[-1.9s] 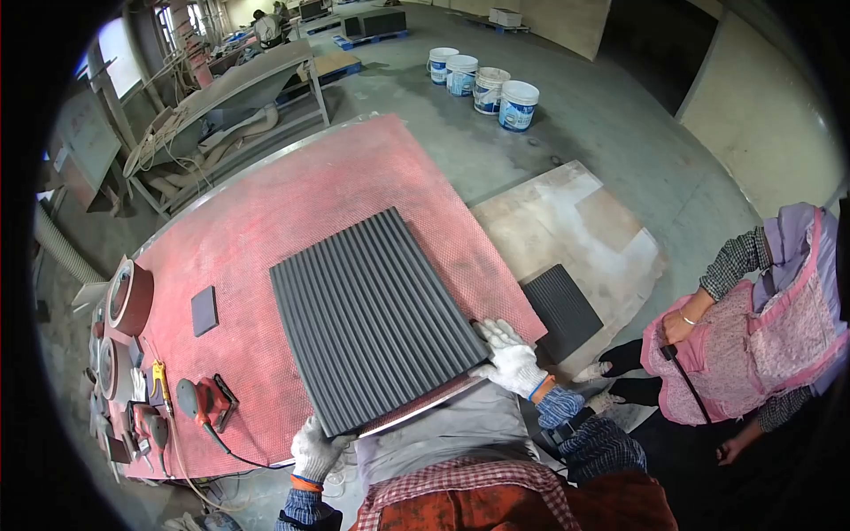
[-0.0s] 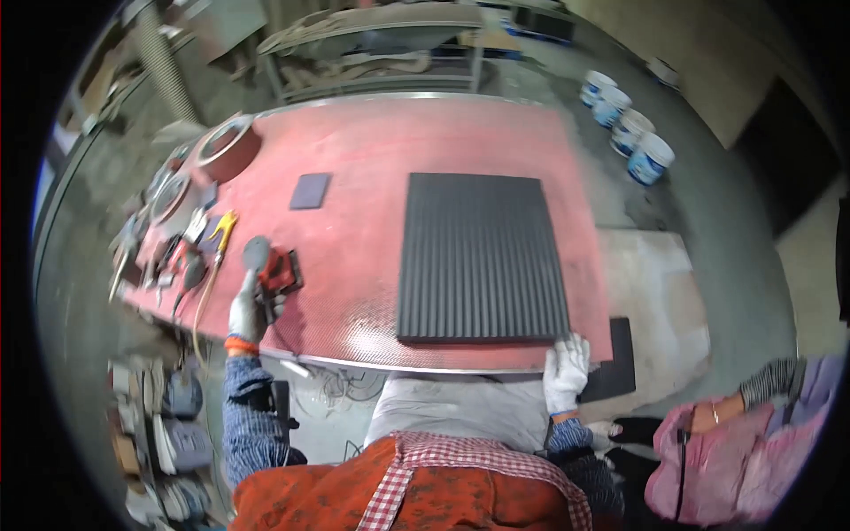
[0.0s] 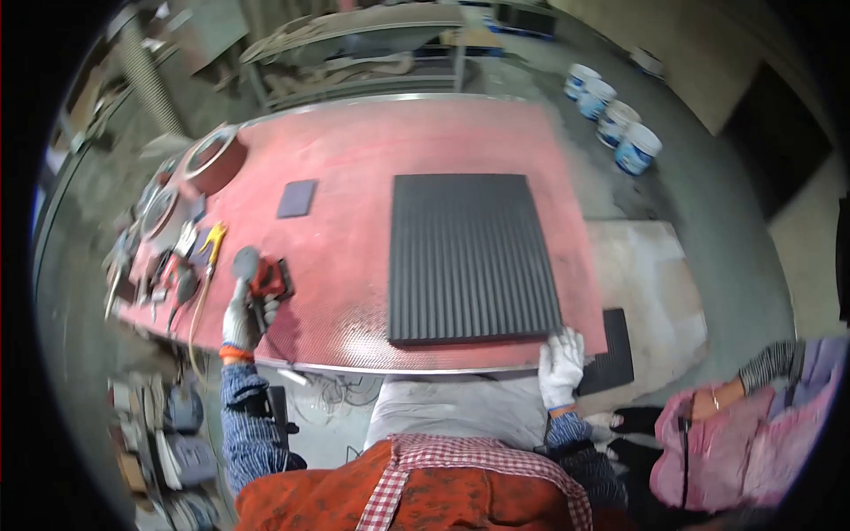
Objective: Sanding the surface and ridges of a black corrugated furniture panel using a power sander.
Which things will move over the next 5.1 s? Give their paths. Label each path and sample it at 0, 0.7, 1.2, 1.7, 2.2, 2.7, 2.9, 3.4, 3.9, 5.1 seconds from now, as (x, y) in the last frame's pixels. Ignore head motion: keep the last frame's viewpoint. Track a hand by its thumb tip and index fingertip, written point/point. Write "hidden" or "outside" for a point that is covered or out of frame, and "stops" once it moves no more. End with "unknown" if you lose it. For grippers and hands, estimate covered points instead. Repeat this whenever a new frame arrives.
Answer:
red and grey power sander: (260, 275) (260, 296) (349, 270) (476, 240) (486, 258) stops
left hand: (242, 276)/(264, 283) (241, 303)/(262, 306) (312, 291)/(350, 292) (486, 246)/(499, 262) (383, 277)/(383, 272) (377, 319)/(375, 313) (379, 329)/(379, 319) (381, 332)/(378, 324) (382, 283)/(376, 292) (382, 282)/(382, 273)
right hand: (545, 346)/(553, 337) (535, 345)/(543, 333) (531, 343)/(540, 329) (532, 345)/(542, 332) (534, 346)/(542, 335) (553, 343)/(558, 328) (549, 330)/(554, 314) (545, 327)/(553, 312) stops

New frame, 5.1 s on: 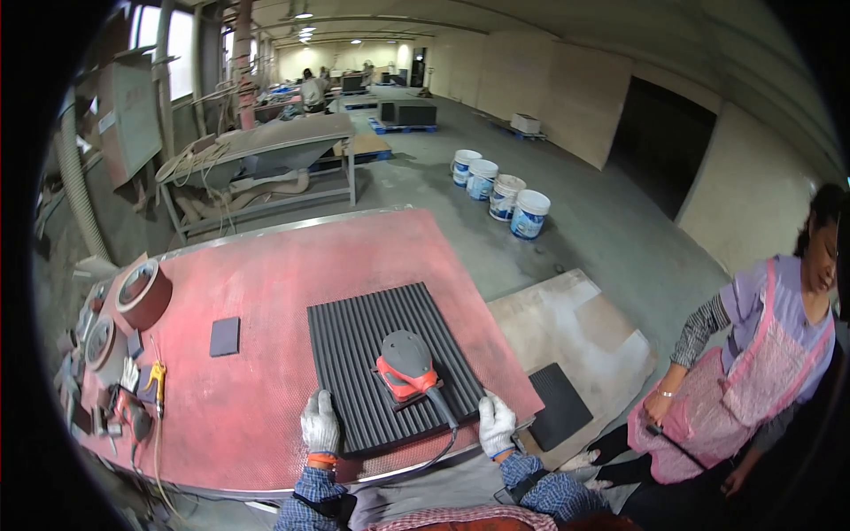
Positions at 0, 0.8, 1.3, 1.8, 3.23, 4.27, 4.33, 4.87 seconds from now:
left hand: (326, 402)/(325, 395) (324, 389)/(326, 385) (322, 391)/(327, 390) (326, 404)/(326, 393) (323, 399)/(323, 385) (317, 412)/(320, 404) (314, 428)/(319, 423) (333, 500)/(325, 494)
right hand: (483, 399)/(484, 391) (482, 395)/(484, 388) (483, 399)/(485, 389) (482, 400)/(483, 388) (487, 436)/(470, 437) (561, 399)/(545, 410) (560, 406)/(543, 419) (515, 456)/(504, 475)

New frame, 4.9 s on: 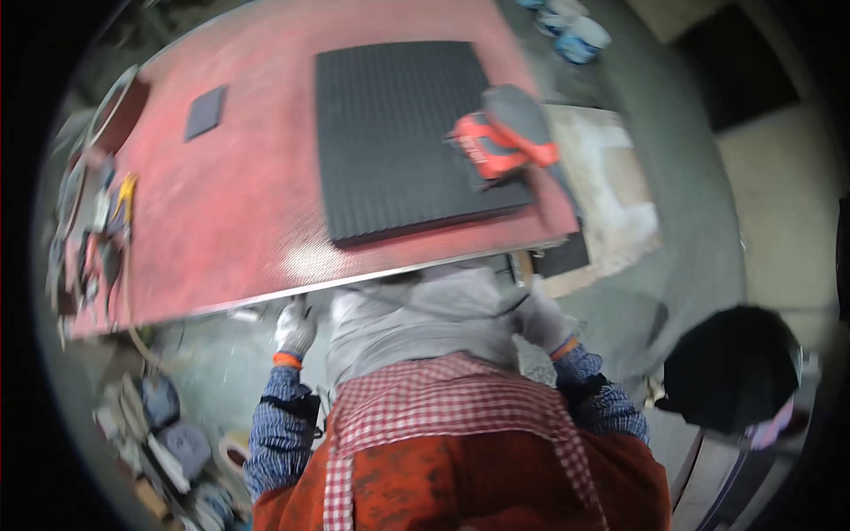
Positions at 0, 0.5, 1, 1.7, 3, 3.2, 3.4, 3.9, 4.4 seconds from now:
right hand: (535, 282)/(515, 301) (653, 224)/(652, 219) (513, 149)/(544, 106) (491, 139)/(532, 96) stops

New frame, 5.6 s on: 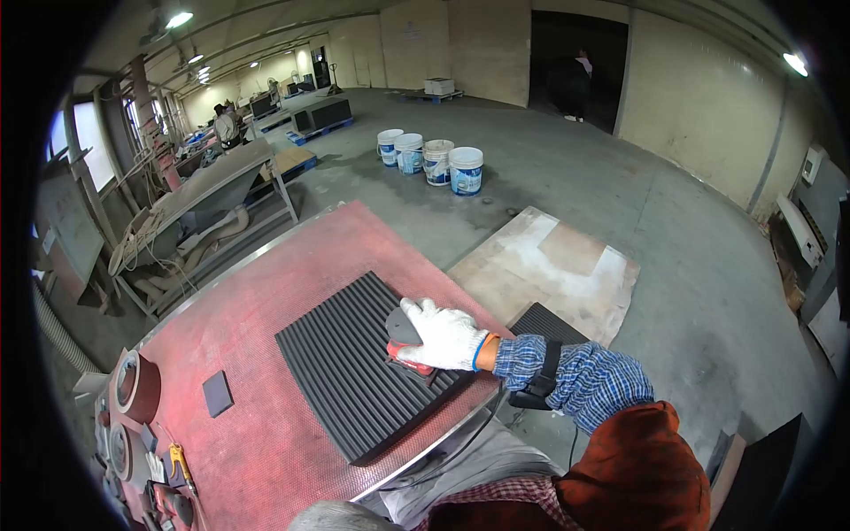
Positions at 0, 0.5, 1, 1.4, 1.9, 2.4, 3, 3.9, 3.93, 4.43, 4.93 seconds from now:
right hand: (403, 354)/(410, 300) (402, 349)/(408, 300) (452, 342)/(447, 346) (452, 337)/(440, 343) (453, 369)/(451, 354) (461, 316)/(439, 331) (405, 302)/(402, 301) (404, 303)/(402, 299) (404, 303)/(401, 299) (417, 309)/(414, 307) (473, 378)/(456, 348)

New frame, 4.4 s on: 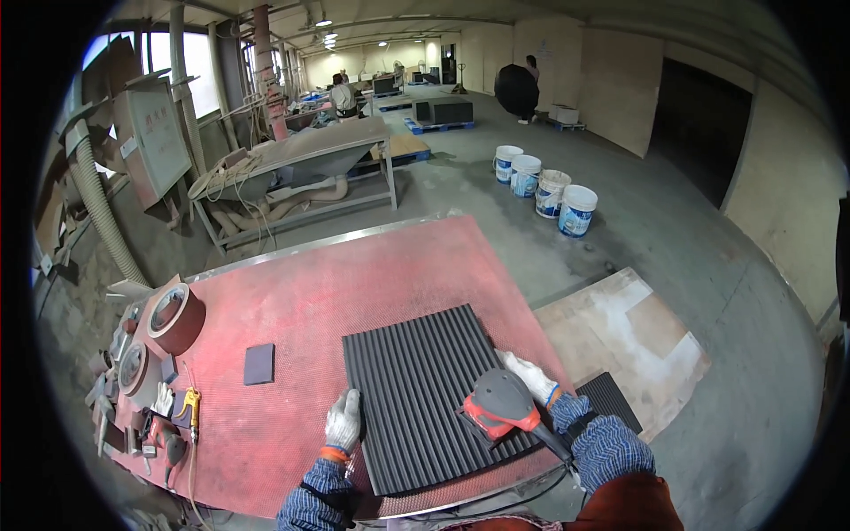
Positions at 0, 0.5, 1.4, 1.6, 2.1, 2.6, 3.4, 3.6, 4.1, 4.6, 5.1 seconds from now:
left hand: (357, 397)/(355, 395) (381, 488)/(360, 456) (396, 501)/(372, 470) stops
right hand: (503, 358)/(498, 351) (528, 441)/(524, 407) (526, 456)/(528, 416) (525, 451)/(531, 416) stops

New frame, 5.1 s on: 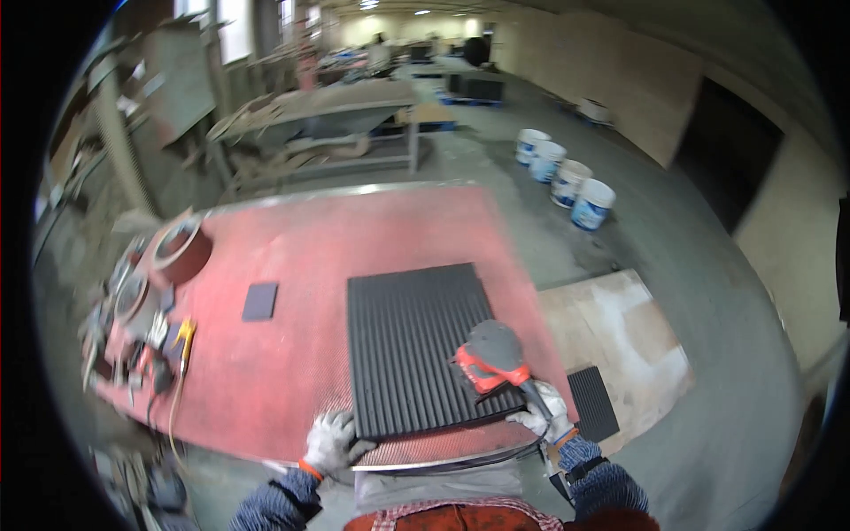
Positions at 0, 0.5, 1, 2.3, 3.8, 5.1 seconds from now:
left hand: (375, 449)/(360, 420) (383, 442)/(368, 414) (378, 442)/(364, 417) outside outside (363, 373)/(356, 350)
right hand: (506, 420)/(520, 387) (528, 418)/(537, 380) (510, 417)/(526, 394) (511, 419)/(524, 387) (524, 414)/(533, 391) (488, 363)/(505, 313)

